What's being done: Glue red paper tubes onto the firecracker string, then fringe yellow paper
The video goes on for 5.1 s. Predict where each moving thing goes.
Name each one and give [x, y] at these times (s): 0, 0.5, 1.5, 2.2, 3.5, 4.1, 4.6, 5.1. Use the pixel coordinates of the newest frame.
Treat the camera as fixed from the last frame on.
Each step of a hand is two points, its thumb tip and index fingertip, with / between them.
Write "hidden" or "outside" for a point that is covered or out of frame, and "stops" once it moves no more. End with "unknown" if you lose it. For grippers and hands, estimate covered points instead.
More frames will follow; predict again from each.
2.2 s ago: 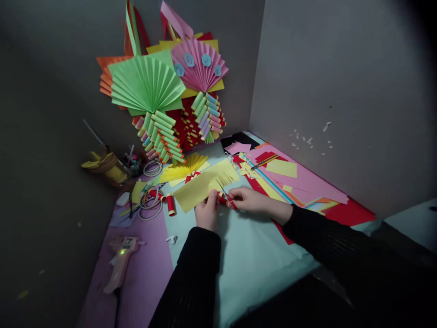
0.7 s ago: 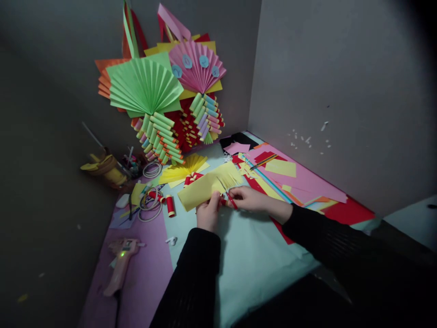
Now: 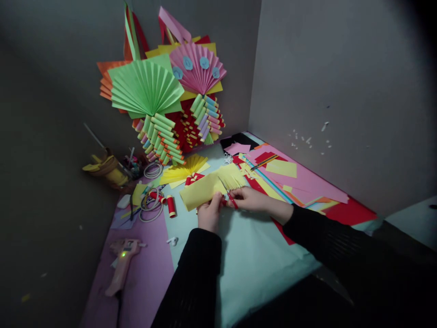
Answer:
fringed yellow paper strip: [211, 186] [207, 186] [198, 186] [199, 185] [201, 186] [204, 186] [205, 186] [208, 186]

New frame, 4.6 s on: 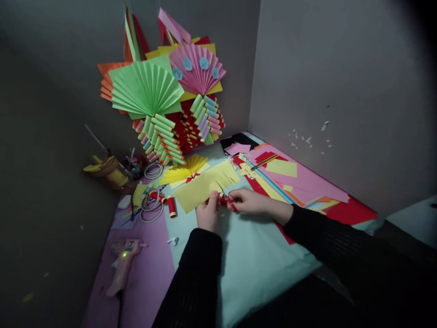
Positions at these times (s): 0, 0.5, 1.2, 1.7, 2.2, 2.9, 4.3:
fringed yellow paper strip: [206, 186] [208, 186] [211, 186] [210, 186] [195, 186] [197, 186] [200, 186]
left hand: [216, 190]/[218, 200] [218, 191]/[219, 200] [220, 191]/[221, 200] [221, 192]/[221, 200] [206, 188]/[209, 197] [208, 189]/[210, 197] [211, 188]/[211, 198]

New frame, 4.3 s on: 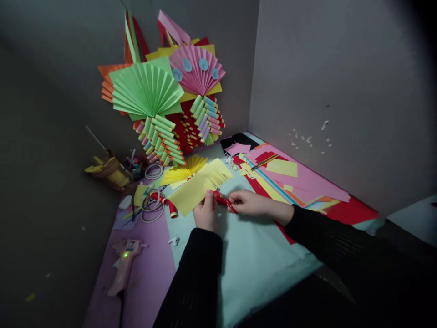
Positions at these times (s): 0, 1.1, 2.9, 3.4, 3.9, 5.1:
fringed yellow paper strip: [200, 186] [205, 186] [210, 186] [197, 186] stops

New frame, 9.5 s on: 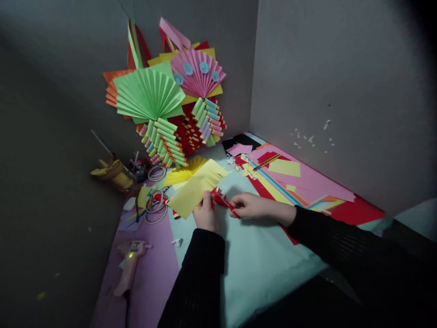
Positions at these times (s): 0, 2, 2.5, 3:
fringed yellow paper strip: [198, 188] [209, 187] hidden hidden
left hand: [209, 190]/[211, 196] [220, 191]/[220, 196] unknown

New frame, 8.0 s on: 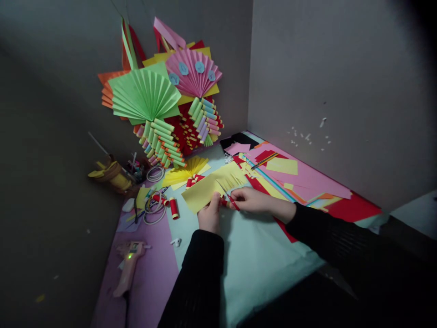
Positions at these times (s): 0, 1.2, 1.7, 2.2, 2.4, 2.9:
fringed yellow paper strip: [212, 186] [200, 186] [203, 187] stops
left hand: [218, 192]/[220, 197] [208, 191]/[212, 197] stops
right hand: [229, 207]/[236, 208] [231, 217]/[235, 217] stops

